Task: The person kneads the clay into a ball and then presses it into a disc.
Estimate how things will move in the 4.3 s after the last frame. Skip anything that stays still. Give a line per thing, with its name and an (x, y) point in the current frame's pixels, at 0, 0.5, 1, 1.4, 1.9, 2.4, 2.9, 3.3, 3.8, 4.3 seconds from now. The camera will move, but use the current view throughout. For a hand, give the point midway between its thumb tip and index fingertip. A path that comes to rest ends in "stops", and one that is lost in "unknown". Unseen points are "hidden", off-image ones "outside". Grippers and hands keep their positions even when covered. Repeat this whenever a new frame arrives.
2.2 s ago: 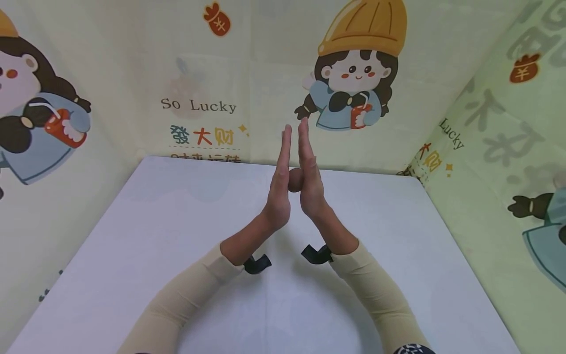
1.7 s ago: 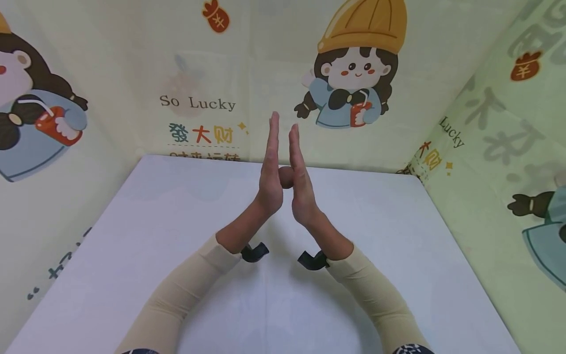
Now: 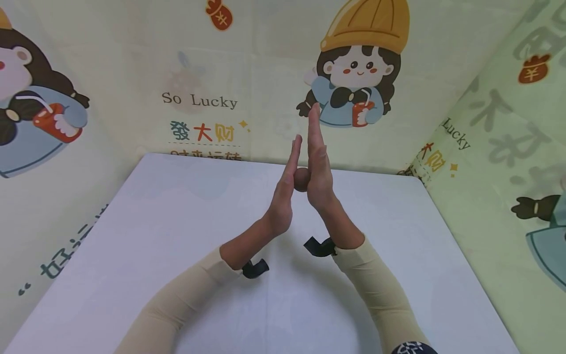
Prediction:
brown clay ball: (302, 179) (296, 179) (284, 179) (282, 175) (289, 172) (297, 179) (302, 176) (298, 174) (285, 172) (279, 172)
left hand: (294, 154) (285, 142) (266, 123) (264, 118) (285, 129) (296, 146) (295, 152) (287, 140) (268, 118) (261, 113)
right hand: (318, 124) (308, 139) (294, 155) (293, 157) (300, 143) (309, 140) (323, 118) (313, 126) (298, 139) (291, 154)

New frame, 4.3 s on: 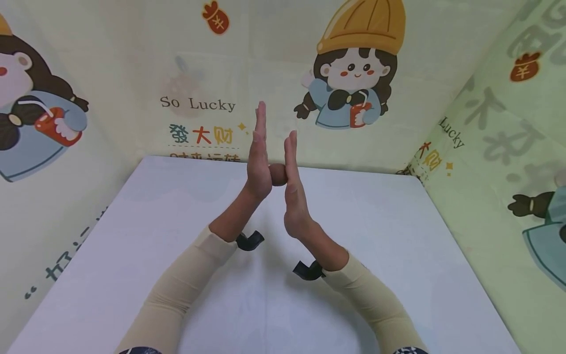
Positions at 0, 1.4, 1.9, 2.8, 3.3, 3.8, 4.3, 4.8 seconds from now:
brown clay ball: (279, 175) (295, 175) (285, 176) (284, 176) (297, 179) (294, 177) (284, 177) (278, 174)
left hand: (259, 117) (286, 142) (269, 124) (274, 125) (288, 144) (282, 141) (265, 125) (257, 120)
right hand: (289, 158) (310, 127) (294, 144) (295, 156) (310, 132) (307, 130) (292, 144) (286, 153)

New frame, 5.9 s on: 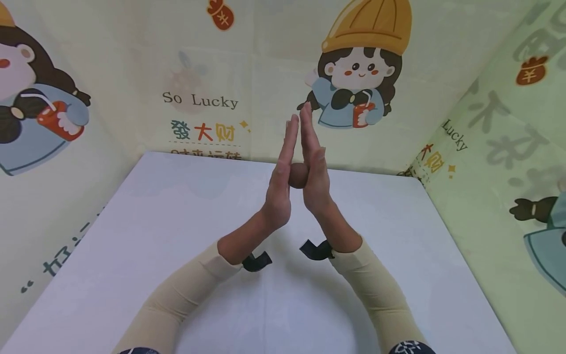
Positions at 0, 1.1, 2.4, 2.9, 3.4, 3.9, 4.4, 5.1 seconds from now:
brown clay ball: (298, 175) (282, 172) (309, 179) (298, 175) (285, 172) (282, 172) (292, 174) (308, 175)
left hand: (288, 138) (261, 113) (303, 152) (286, 130) (268, 115) (267, 118) (283, 134) (300, 151)
right hand: (312, 125) (294, 153) unknown

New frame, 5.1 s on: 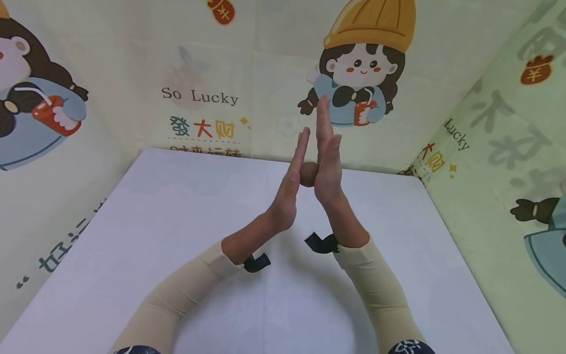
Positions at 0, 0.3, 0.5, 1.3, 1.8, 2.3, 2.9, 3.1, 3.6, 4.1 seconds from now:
brown clay ball: (309, 174) (306, 173) (303, 173) (287, 172) (286, 170) (301, 174) (310, 177) (305, 176) (292, 176) (285, 175)
left hand: (301, 150) (298, 145) (293, 138) (266, 107) (268, 111) (292, 134) (301, 147) (295, 140) (274, 118) (268, 114)
right hand: (329, 114) (322, 118) (317, 123) (299, 149) (305, 150) (321, 131) (330, 119) (322, 124) (305, 142) (302, 155)

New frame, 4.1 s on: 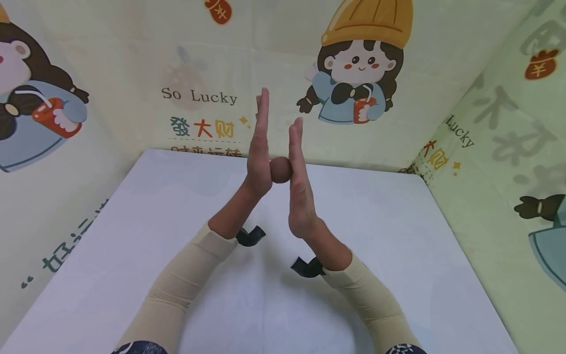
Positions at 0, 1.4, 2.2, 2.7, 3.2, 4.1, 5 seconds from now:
brown clay ball: (280, 170) (305, 171) (292, 165) (277, 161) (274, 161) (294, 167) (289, 155)
left hand: (263, 110) (299, 143) (274, 111) (254, 94) (255, 102) (285, 140) (274, 117)
right hand: (296, 150) (330, 108) (306, 125) (289, 139) (287, 141) (310, 112) (303, 110)

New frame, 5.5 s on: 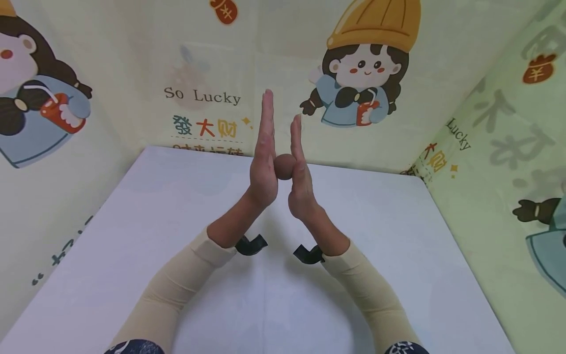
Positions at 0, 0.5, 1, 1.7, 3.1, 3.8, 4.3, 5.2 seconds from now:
brown clay ball: (285, 167) (275, 171) (286, 174) (314, 181) (287, 167) (283, 164) (291, 163) (309, 174)
left hand: (266, 113) (255, 110) (277, 127) (306, 154) (263, 104) (261, 103) (279, 115) (301, 146)
right hand: (298, 139) (291, 155) (301, 145) (343, 120) (298, 147) (298, 149) (309, 134) (331, 120)

